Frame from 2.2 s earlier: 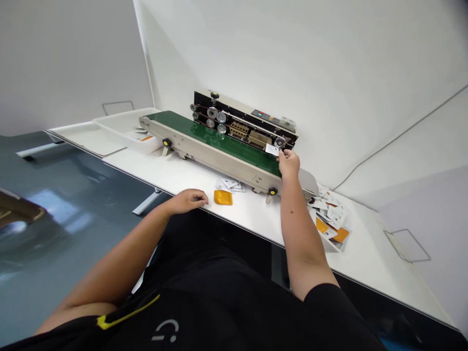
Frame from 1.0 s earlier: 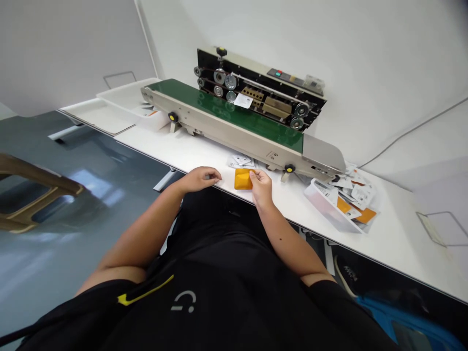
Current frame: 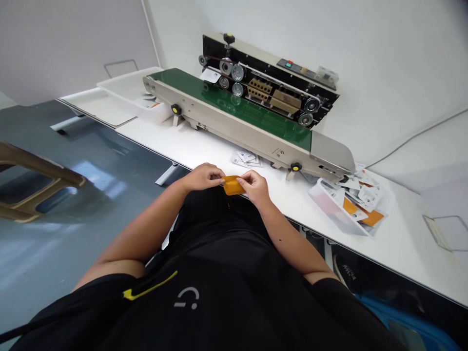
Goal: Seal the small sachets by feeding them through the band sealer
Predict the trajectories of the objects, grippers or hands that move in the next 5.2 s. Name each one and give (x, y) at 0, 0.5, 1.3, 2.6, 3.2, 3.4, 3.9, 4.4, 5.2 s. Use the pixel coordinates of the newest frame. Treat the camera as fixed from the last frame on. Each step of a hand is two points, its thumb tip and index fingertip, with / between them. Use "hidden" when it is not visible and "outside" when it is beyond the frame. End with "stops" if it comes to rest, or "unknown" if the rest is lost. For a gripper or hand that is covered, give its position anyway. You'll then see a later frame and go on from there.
orange sachet: (233, 185) (225, 186) (226, 186) (329, 105) (328, 111) (325, 108) (308, 99) (244, 60) (244, 60)
left hand: (226, 183)/(224, 182) (226, 185)/(219, 185) (227, 183)/(221, 184) (221, 168)/(223, 166) (222, 170)/(223, 169) (222, 171)/(223, 170) (222, 173)/(222, 173) stops
right hand: (236, 179)/(240, 182) (226, 182)/(229, 185) (229, 180)/(231, 184) (324, 120)/(325, 122) (321, 127)/(329, 122) (317, 123)/(324, 119) (306, 112)/(315, 113) unknown

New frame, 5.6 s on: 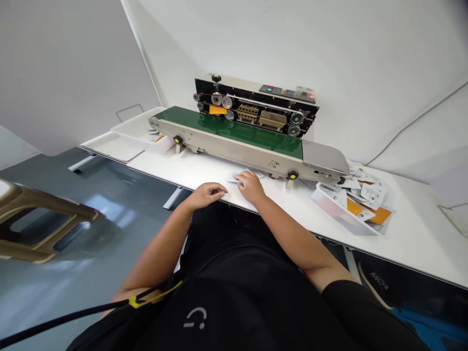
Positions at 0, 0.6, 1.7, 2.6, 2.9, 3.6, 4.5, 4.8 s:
white sachet: (235, 179) (235, 183) (228, 183) (231, 192) stops
left hand: (226, 194)/(227, 193) (225, 194)/(226, 194) (223, 181)/(218, 179) (225, 185)/(224, 180) (226, 191)/(225, 192) (224, 191)/(224, 195) (224, 186)/(224, 190) (224, 184)/(222, 190)
right hand: (239, 183)/(232, 179) (243, 181)/(232, 180) (234, 182)/(231, 170) (231, 192)/(228, 188) (235, 191)/(232, 187) (236, 189)/(234, 185) (236, 186)/(235, 182) (236, 185)/(235, 182)

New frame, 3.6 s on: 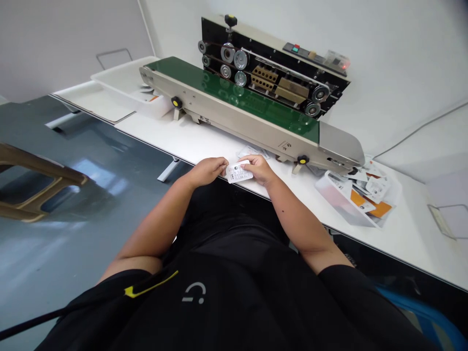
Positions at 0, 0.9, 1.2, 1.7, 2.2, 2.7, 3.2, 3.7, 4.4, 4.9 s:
white sachet: (239, 172) (239, 169) (236, 169) (240, 159) (236, 157) (232, 161) (232, 166) (235, 170) (229, 163) (330, 96)
left hand: (225, 168)/(225, 173) (226, 162)/(226, 167) (227, 160)/(223, 167) (228, 160)/(223, 167) (224, 159)/(225, 163) (228, 166)/(227, 162) (229, 164)/(223, 164) (228, 167)/(217, 170) (222, 160)/(213, 166) (227, 159)/(222, 164)
right hand: (239, 167)/(237, 163) (239, 164)/(238, 160) (240, 163)/(239, 160) (244, 155)/(246, 153) (243, 157)/(245, 155) (237, 165)/(234, 167) (236, 165)/(234, 155) (233, 166)/(238, 172) (235, 166)/(239, 164) (326, 111)/(334, 107)

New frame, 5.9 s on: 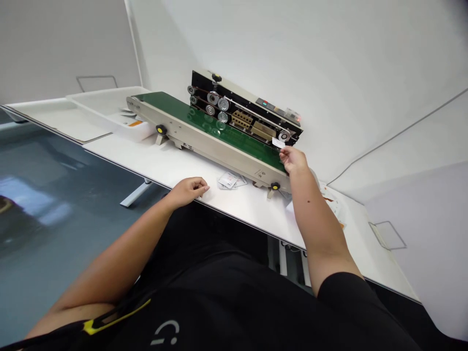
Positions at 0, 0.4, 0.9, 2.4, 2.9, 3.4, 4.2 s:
white sachet: (279, 143) (185, 113) (185, 113) (185, 113) (185, 113) (185, 113) hidden
white sachet: hidden (228, 183) (227, 187) (218, 192) (216, 188) (215, 184) (228, 169)
left hand: (209, 188)/(205, 191) (213, 189)/(208, 192) (212, 188)/(208, 190) (213, 198)/(208, 197) (212, 192)/(206, 194) stops
right hand: (283, 148)/(287, 146) (238, 186)/(234, 177) (230, 193)/(222, 187) (228, 191)/(225, 188) (227, 189)/(230, 192) (223, 191)/(223, 187) (236, 177)/(236, 175)

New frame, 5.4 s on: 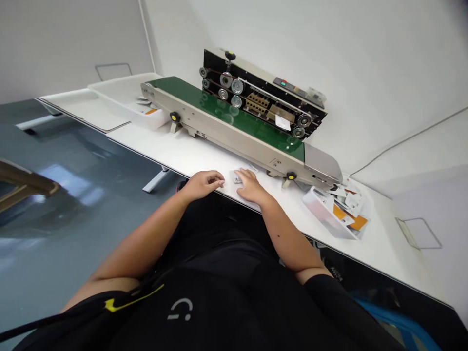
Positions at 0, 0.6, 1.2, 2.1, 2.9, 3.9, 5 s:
white sachet: (237, 178) (230, 177) (225, 184) (226, 177) hidden (267, 115) (267, 115)
white sachet: hidden (241, 168) (241, 168) (241, 168) (241, 168) (230, 175) (226, 176)
right hand: (240, 186)/(233, 172) (239, 177)/(232, 176) (231, 182)/(234, 184) (229, 186)/(230, 186) unknown

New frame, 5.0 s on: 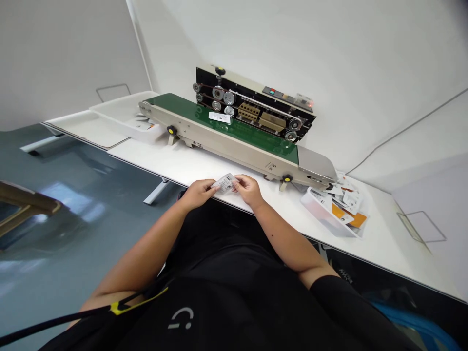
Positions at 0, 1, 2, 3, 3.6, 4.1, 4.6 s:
white sachet: (224, 183) (305, 129) (238, 108) stops
right hand: (231, 182)/(230, 179) (310, 132)/(310, 131) (358, 195)/(360, 184) (327, 193)/(323, 185) (327, 195)/(322, 188) (332, 195)/(326, 189) (325, 191)/(322, 187)

